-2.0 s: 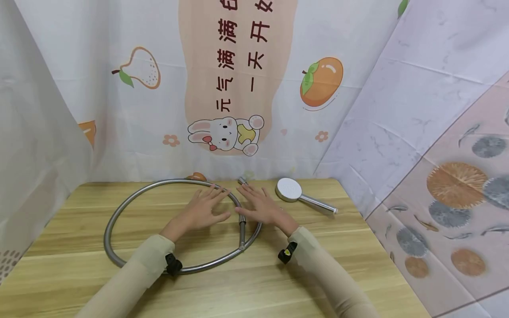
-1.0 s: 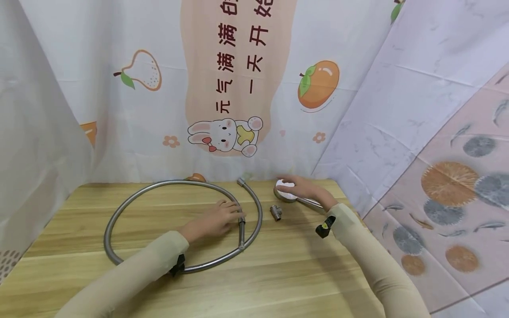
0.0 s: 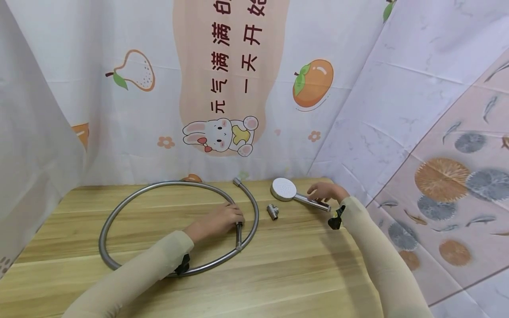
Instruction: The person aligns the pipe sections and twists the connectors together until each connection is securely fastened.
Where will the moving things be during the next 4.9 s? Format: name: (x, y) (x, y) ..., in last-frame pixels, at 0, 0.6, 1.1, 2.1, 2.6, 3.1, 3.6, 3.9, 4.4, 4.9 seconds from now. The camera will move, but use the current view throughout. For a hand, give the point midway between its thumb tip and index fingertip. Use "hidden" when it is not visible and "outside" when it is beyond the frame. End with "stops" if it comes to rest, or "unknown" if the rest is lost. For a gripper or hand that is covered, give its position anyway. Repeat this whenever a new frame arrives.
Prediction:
chrome shower head: (296, 196) (297, 196) (296, 195) (285, 192) (281, 182) (276, 155) (277, 134) stops
left hand: (238, 226) (239, 231) (239, 236) (244, 237) (248, 215) (243, 179) (231, 160) (232, 164) stops
right hand: (308, 197) (310, 205) (310, 208) (294, 210) (288, 202) (277, 180) (268, 158) (267, 149) stops

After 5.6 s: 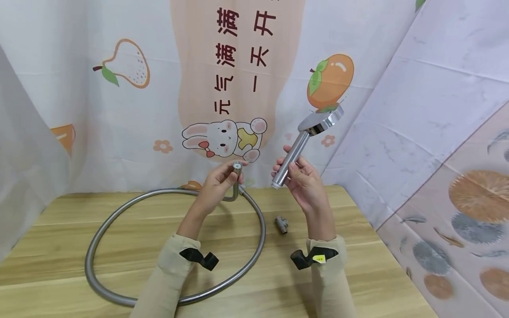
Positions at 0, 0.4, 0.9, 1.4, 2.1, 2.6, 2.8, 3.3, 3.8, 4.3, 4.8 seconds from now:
chrome shower head: (305, 134) (304, 136) (308, 136) (317, 130) (302, 133) (302, 133) (299, 133) (295, 132) (281, 128) (282, 132) (289, 130)
flexible metal shower hose: (90, 255) (91, 255) (93, 253) (90, 254) (97, 247) (96, 249) stops
left hand: (240, 169) (236, 166) (245, 180) (251, 186) (251, 182) (255, 187) (256, 188) (254, 186) (249, 182) stops
right hand: (285, 154) (285, 154) (286, 153) (291, 146) (279, 148) (278, 148) (276, 150) (272, 148) (260, 145) (259, 150) (265, 147)

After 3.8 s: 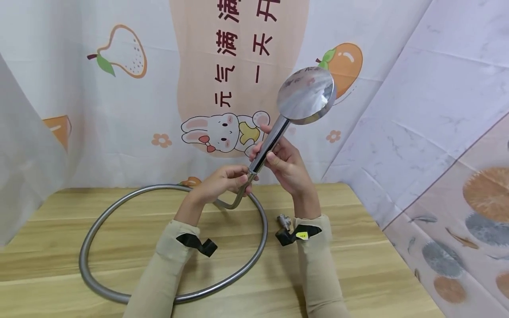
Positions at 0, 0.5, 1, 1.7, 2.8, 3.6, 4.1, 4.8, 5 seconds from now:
chrome shower head: (285, 120) (285, 125) (293, 123) (293, 124) (294, 125) (294, 132) (298, 130) stops
right hand: (262, 139) (261, 143) (267, 140) (269, 140) (267, 142) (268, 148) (270, 145) stops

